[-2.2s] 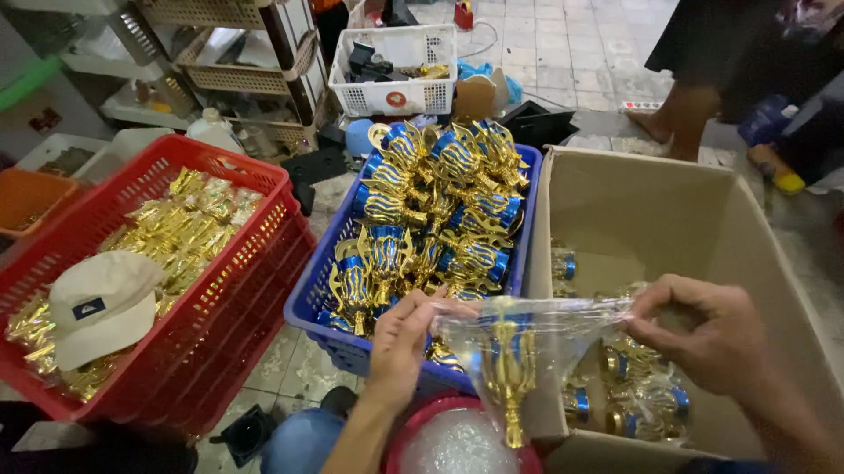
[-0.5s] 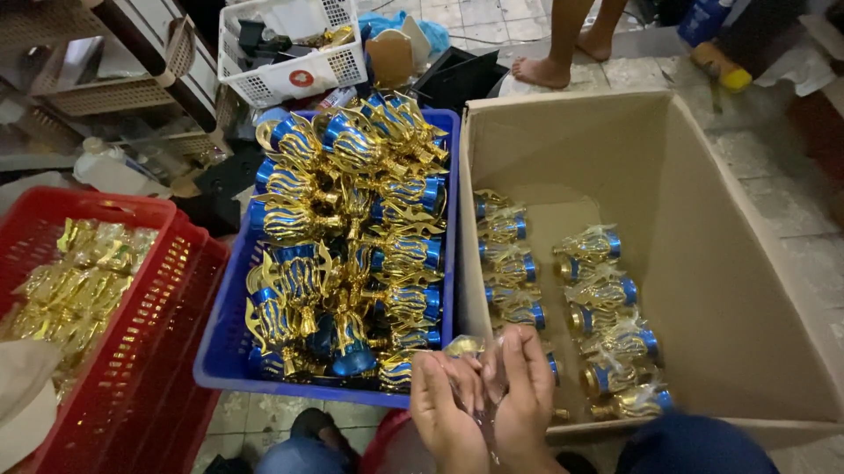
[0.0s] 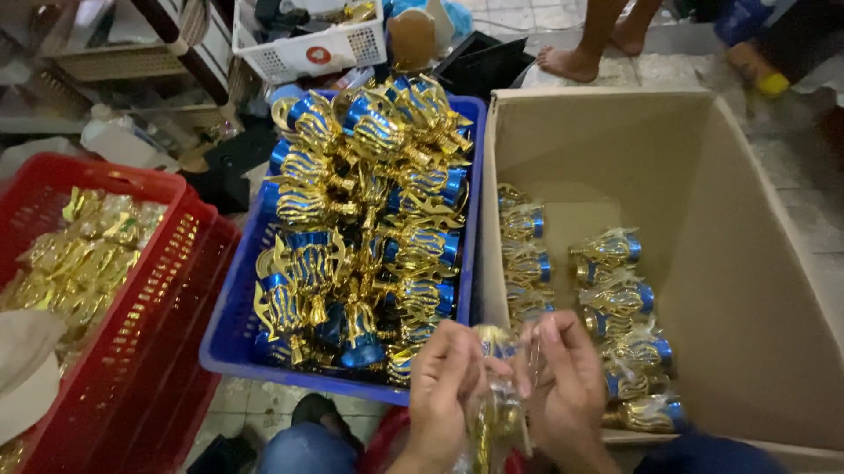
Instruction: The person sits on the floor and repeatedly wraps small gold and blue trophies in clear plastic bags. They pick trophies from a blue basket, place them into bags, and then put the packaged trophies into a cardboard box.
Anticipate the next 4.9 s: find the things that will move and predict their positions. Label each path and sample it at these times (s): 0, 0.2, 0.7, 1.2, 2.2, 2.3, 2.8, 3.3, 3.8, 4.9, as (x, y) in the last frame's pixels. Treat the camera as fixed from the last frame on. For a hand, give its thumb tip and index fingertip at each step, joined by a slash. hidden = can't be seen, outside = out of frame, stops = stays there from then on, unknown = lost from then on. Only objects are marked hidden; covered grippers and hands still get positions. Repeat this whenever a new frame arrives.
gold and blue trophy in a clear bag: (493, 388) (487, 366) (485, 424) (481, 435) (484, 426) (479, 423) (476, 404) (476, 413) (478, 404) (476, 398)
left hand: (465, 338)/(477, 365) (534, 405)/(539, 357) (508, 377)/(516, 369) (429, 352)/(471, 319) (459, 394)/(484, 387) (466, 400)/(491, 390) (472, 386)/(480, 391) (472, 380)/(483, 395) (472, 387)/(475, 375) (480, 374)/(472, 382)
right hand: (545, 329)/(529, 342) (533, 333)/(520, 347) (492, 422)/(523, 366) (497, 377)/(463, 359) (476, 421)/(459, 430) (481, 399)/(465, 412) (488, 398)/(476, 362) (484, 393)/(469, 377) (490, 381)/(470, 358) (502, 376)/(495, 392)

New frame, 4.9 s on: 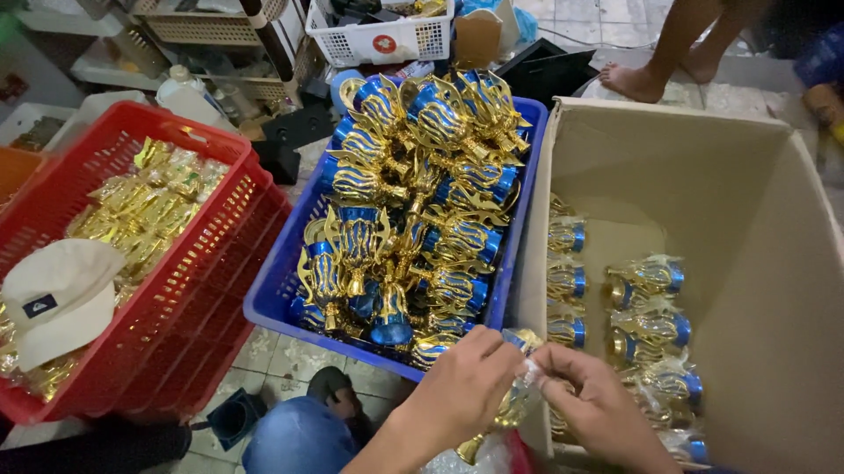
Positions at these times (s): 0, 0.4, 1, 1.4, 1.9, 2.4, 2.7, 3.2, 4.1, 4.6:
gold and blue trophy in a clear bag: (508, 391) (514, 395) (508, 392) (498, 365) (488, 352) (482, 384) (496, 365) (481, 326) (493, 357) (507, 388)
left hand: (519, 366)/(508, 374) (519, 367)/(514, 370) (511, 355)/(508, 371) (480, 341)/(499, 335) (464, 321)/(471, 342) (475, 323)/(481, 332) (469, 317)/(474, 331) (479, 320)/(484, 337) (505, 346)/(497, 353) (510, 352)/(524, 336)
right hand: (535, 375)/(526, 390) (532, 380)/(545, 361) (513, 365)/(514, 346) (528, 360)/(519, 363) (527, 364)/(526, 355) (508, 396)/(514, 420) (522, 376)/(512, 399) (509, 346)/(509, 334) (498, 366)/(505, 355) (511, 368)/(511, 370)

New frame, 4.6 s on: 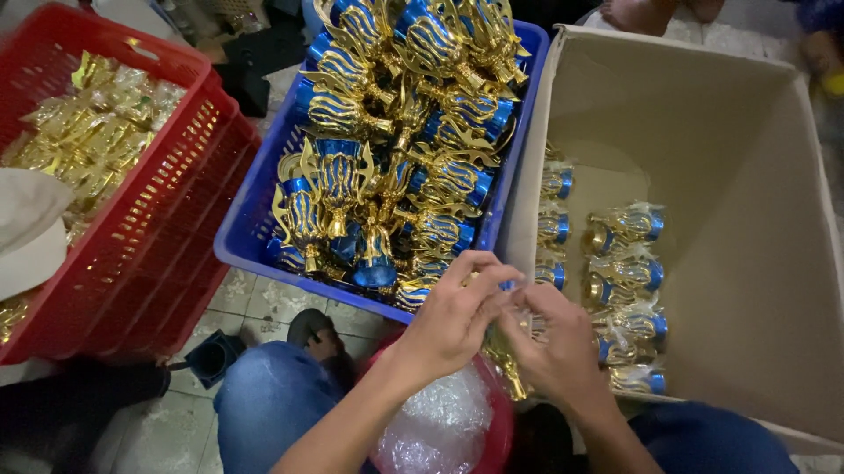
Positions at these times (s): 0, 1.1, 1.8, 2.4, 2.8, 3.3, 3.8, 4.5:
gold and blue trophy in a clear bag: (498, 329) (506, 332) (502, 317) (511, 330) (519, 316) (515, 316) (492, 304) (514, 332)
left hand: (504, 293)/(518, 278) (512, 296)/(511, 297) (507, 287)/(507, 295) (512, 291)/(509, 296) (519, 300)/(517, 303) (508, 291)/(509, 294) (474, 259)/(468, 273) (481, 294)/(484, 283)
right hand: (502, 310)/(502, 312) (518, 319)/(539, 283) (508, 300)/(507, 281) (517, 307)/(525, 285) (539, 327)/(551, 319) (513, 314)/(517, 297) (517, 315)/(517, 307) (522, 368)/(523, 274)

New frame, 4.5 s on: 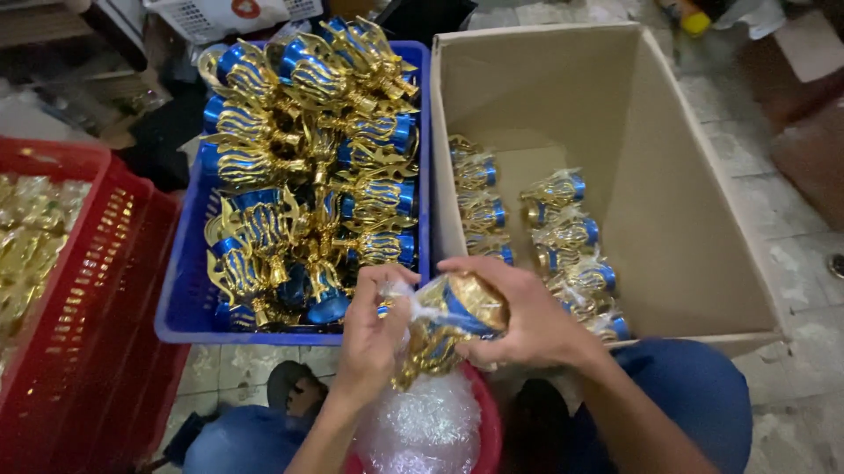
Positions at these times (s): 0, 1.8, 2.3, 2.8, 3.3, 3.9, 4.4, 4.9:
gold and blue trophy in a clear bag: (446, 323) (543, 161) (540, 154) hidden hidden hidden (527, 165) (527, 165)
clear plastic bag: hidden hidden hidden hidden hidden (438, 403) (420, 324) (427, 269)
right hand: (462, 353)/(443, 268) (518, 186)/(519, 159) (517, 174)/(529, 149) (485, 211)/(480, 199) (452, 430)/(436, 403) (449, 396)/(459, 402) (484, 310)/(494, 319) (454, 246)/(452, 256)

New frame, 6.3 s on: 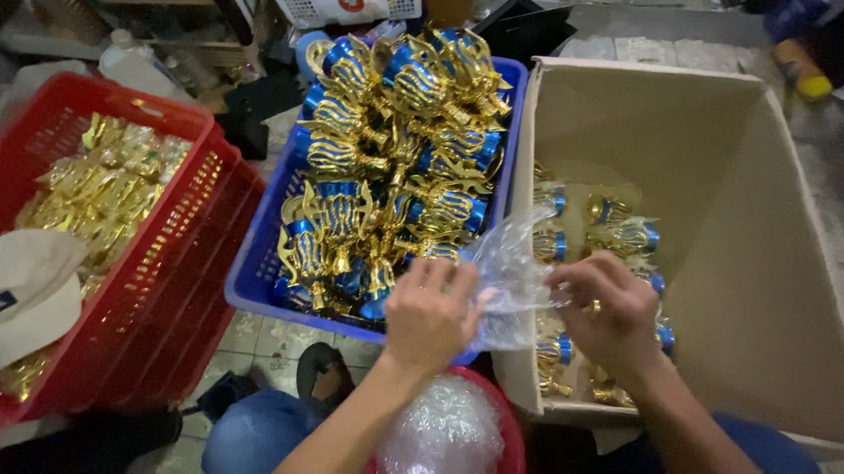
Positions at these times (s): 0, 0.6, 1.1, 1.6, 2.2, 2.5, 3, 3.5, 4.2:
clear plastic bag: (508, 279) (479, 277) (572, 299) (525, 323) (496, 293) (494, 297) (428, 276) (128, 189) (200, 179)
gold and blue trophy cup: (435, 250) (435, 250) (435, 250) (435, 250) (435, 250) (435, 250) (435, 250) (435, 250) (439, 271)
left hand: (483, 280)/(469, 274) (518, 321)/(507, 325) (485, 359)/(479, 361) (453, 272)/(458, 286) (412, 239)/(416, 257) (429, 251)/(417, 266) (370, 250)/(378, 245) (146, 246)/(113, 235) (190, 211)/(128, 192)
right hand: (553, 281)/(556, 281) (503, 306)/(486, 307) (505, 310)/(573, 203) (452, 409)/(490, 266) (534, 310)/(601, 226) (540, 279)/(558, 271) (537, 278)/(535, 268) (442, 276)/(443, 257) (465, 277)/(440, 240)

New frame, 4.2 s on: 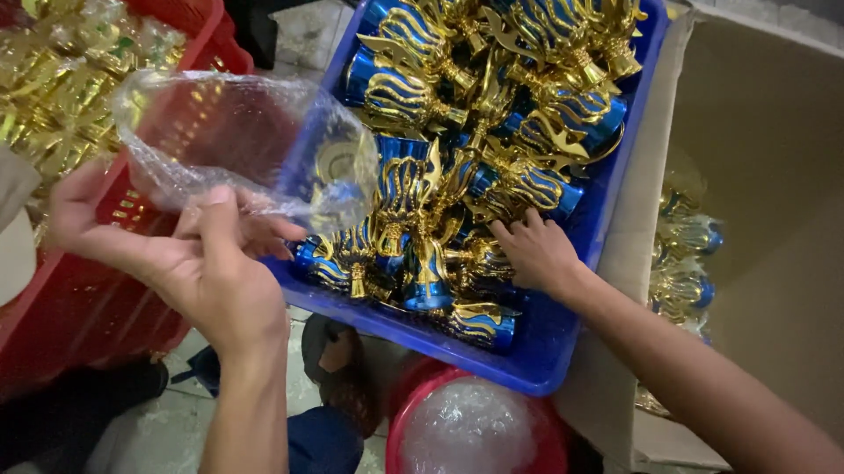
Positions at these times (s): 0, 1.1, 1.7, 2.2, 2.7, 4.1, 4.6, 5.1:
clear plastic bag: (244, 147) (240, 173) (123, 125) (286, 137) (533, 252) (564, 254) (571, 256) (571, 257)
gold and blue trophy cup: (491, 261) (408, 211) (273, 176) (414, 194) (614, 337) (652, 346) (662, 353) (663, 355)
gold trophy lid: hidden hidden hidden (543, 233) (724, 348) (753, 349) (774, 364) (771, 365)
left hand: (220, 197)/(122, 172) (456, 261)/(347, 176) (347, 198)/(244, 176) (458, 237)/(387, 176) (654, 381)/(607, 293) (684, 383)/(642, 303) (686, 390)/(649, 308) (681, 388)/(649, 308)
right hand: (520, 272)/(497, 224) (432, 89)/(434, 83) (516, 249)/(514, 261) (574, 234)/(564, 214) (743, 395)/(770, 341) (735, 414)/(786, 336) (765, 429)/(812, 344) (767, 435)/(803, 339)

